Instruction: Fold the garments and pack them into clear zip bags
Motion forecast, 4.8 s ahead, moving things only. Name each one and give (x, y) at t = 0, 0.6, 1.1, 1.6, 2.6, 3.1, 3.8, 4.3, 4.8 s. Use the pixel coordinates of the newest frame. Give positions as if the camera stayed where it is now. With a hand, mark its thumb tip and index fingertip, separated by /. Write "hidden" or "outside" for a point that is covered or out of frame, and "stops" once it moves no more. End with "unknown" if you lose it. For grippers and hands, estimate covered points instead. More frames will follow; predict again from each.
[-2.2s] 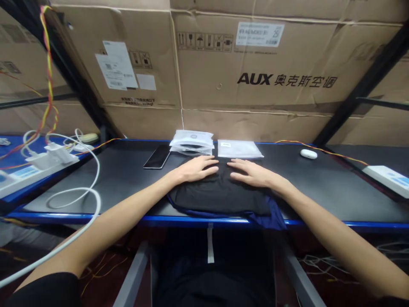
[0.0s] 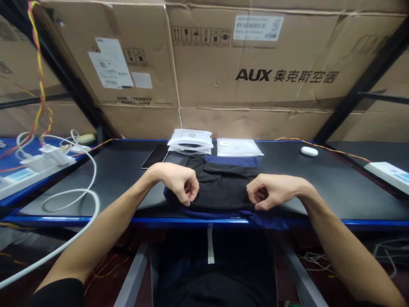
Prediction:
black garment: (220, 184) (221, 176) (217, 175) (216, 173) (228, 176) (234, 174) (247, 176) (241, 176) (241, 176)
left hand: (187, 205)/(187, 203) (197, 169)/(194, 170) (188, 170)/(169, 173) (186, 161)/(178, 161) (219, 170)/(197, 178) (221, 166)/(214, 164) (236, 188)/(240, 172) (216, 185)/(218, 168) (227, 166)/(227, 156)
right hand: (259, 210)/(261, 206) (253, 180)/(260, 178) (243, 175)/(241, 172) (237, 188)/(226, 175) (257, 194)/(247, 178) (263, 186)/(253, 174) (267, 177)/(258, 167) (242, 191)/(232, 169) (243, 195)/(233, 170)

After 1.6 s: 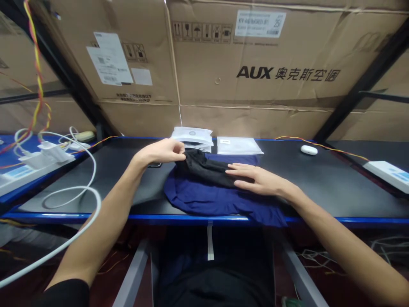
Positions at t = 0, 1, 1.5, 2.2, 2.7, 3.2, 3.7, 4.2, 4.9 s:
black garment: (216, 171) (228, 174) (234, 172) (247, 174) (241, 174) (241, 174) (241, 176) (241, 172) (236, 157)
clear zip bag: (239, 146) (239, 146) (239, 146) (239, 146) (239, 146) (239, 146) (233, 151) (220, 153) (218, 157)
left hand: (186, 159)/(178, 159) (219, 168)/(197, 175) (221, 164)/(214, 162) (236, 186)/(240, 170) (216, 183)/(218, 166) (227, 164)/(227, 155) (219, 169)/(224, 163) (213, 163)/(207, 167) (214, 168)/(216, 163)
right hand: (237, 186)/(226, 173) (257, 192)/(247, 177) (263, 185)/(253, 172) (267, 175)/(258, 165) (242, 189)/(232, 167) (242, 193)/(233, 168) (244, 191)/(233, 169) (249, 183)/(234, 170) (241, 165)/(229, 148)

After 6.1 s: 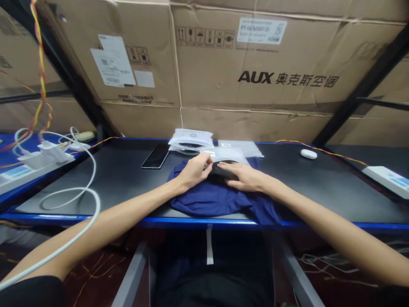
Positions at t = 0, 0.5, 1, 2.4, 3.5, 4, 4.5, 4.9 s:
black garment: (224, 170) (223, 166) (223, 156) (226, 160) (221, 158) (221, 159) (224, 159) (227, 159)
left hand: (210, 165)/(211, 166) (209, 167)/(211, 166) (210, 169)/(212, 167) (205, 168)/(217, 168) (235, 182)/(235, 177) (233, 178)/(231, 177) (197, 167)/(195, 169) (203, 165)/(209, 158)
right hand: (227, 182)/(217, 166) (222, 175)/(219, 166) (218, 165)/(218, 162) (246, 172)/(238, 169) (245, 177)/(242, 177) unknown

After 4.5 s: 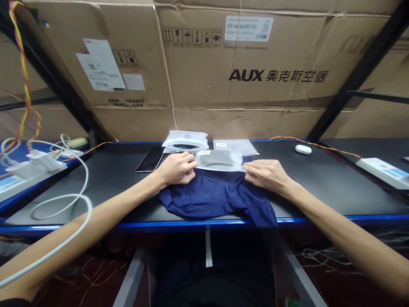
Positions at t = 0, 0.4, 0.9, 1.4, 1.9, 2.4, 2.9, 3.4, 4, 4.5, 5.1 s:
black garment: (218, 159) (220, 159) (223, 158) (191, 134) (187, 133) stops
navy blue garment: (217, 192) (217, 192) (217, 192) (217, 192) (217, 192) (217, 192) (217, 192) (217, 190) (214, 187) (215, 186) (213, 181)
clear zip bag: (219, 160) (220, 160) (223, 158) (190, 134) (186, 133) stops
left hand: (192, 168)/(190, 170) (198, 166)/(203, 159) (207, 160)/(219, 153) (189, 143)/(191, 134) (207, 170)/(210, 156) (208, 190)/(217, 171) (205, 167)/(206, 160) (203, 164)/(203, 164) (198, 159)/(200, 158) (191, 171)/(204, 171) (184, 207)/(191, 197)
right hand: (246, 170)/(244, 172) (248, 170)/(242, 169) (248, 171)/(237, 165) (244, 173)/(235, 168) (235, 184)/(226, 169) (233, 191)/(224, 173) (239, 167)/(232, 165) (248, 161)/(244, 159) (254, 158)/(250, 156) (246, 175)/(245, 175) (263, 212)/(250, 196)

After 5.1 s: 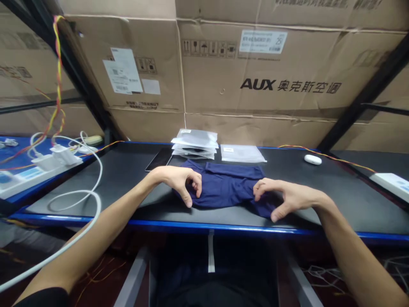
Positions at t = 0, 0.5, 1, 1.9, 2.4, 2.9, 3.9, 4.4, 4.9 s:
navy blue garment: (225, 185) (223, 180) (224, 177) (217, 174) (225, 177) (223, 176) (233, 180) (229, 181) (243, 180)
left hand: (191, 209)/(198, 200) (196, 171)/(195, 170) (192, 170)/(189, 165) (184, 161)/(189, 155) (219, 180)/(222, 176) (208, 162)/(195, 167) (233, 206)/(240, 186) (210, 175)/(211, 165) (220, 176)/(224, 162)
right hand: (271, 221)/(257, 203) (266, 176)/(266, 177) (260, 176)/(263, 173) (239, 180)/(231, 171) (238, 186)/(230, 174) (241, 187)/(234, 174) (249, 180)/(242, 169) (234, 191)/(224, 175) (249, 189)/(241, 173)

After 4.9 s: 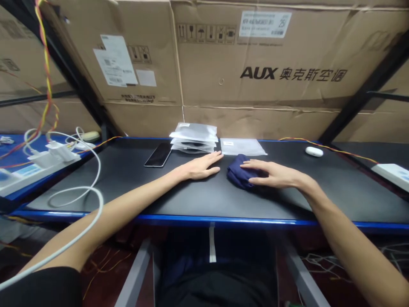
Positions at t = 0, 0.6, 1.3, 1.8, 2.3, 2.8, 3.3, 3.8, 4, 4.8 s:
navy blue garment: (243, 173) (246, 173) (244, 177) (233, 172) (229, 165) (235, 152) (237, 153) (237, 153) (237, 153) (235, 160)
clear zip bag: (243, 147) (236, 150) (234, 154) (233, 153) (236, 152) (236, 152) (237, 153) (237, 153) (236, 154) (236, 160)
left hand: (220, 169)/(224, 155) (224, 163)/(225, 160) (217, 163)/(222, 163) (219, 165)/(226, 161) (217, 163)/(228, 157) (218, 163)/(220, 162) (220, 164)/(221, 164) (216, 163)/(217, 162) (215, 163)/(219, 163) (214, 165)/(229, 161)
right hand: (250, 182)/(241, 166) (252, 187)/(242, 167) (253, 186)/(239, 174) (241, 180)/(228, 173) (233, 171)/(224, 161) (229, 158)/(234, 159) (229, 162)/(229, 162) (231, 171)/(229, 160) (230, 172)/(228, 162) (251, 174)/(243, 168)

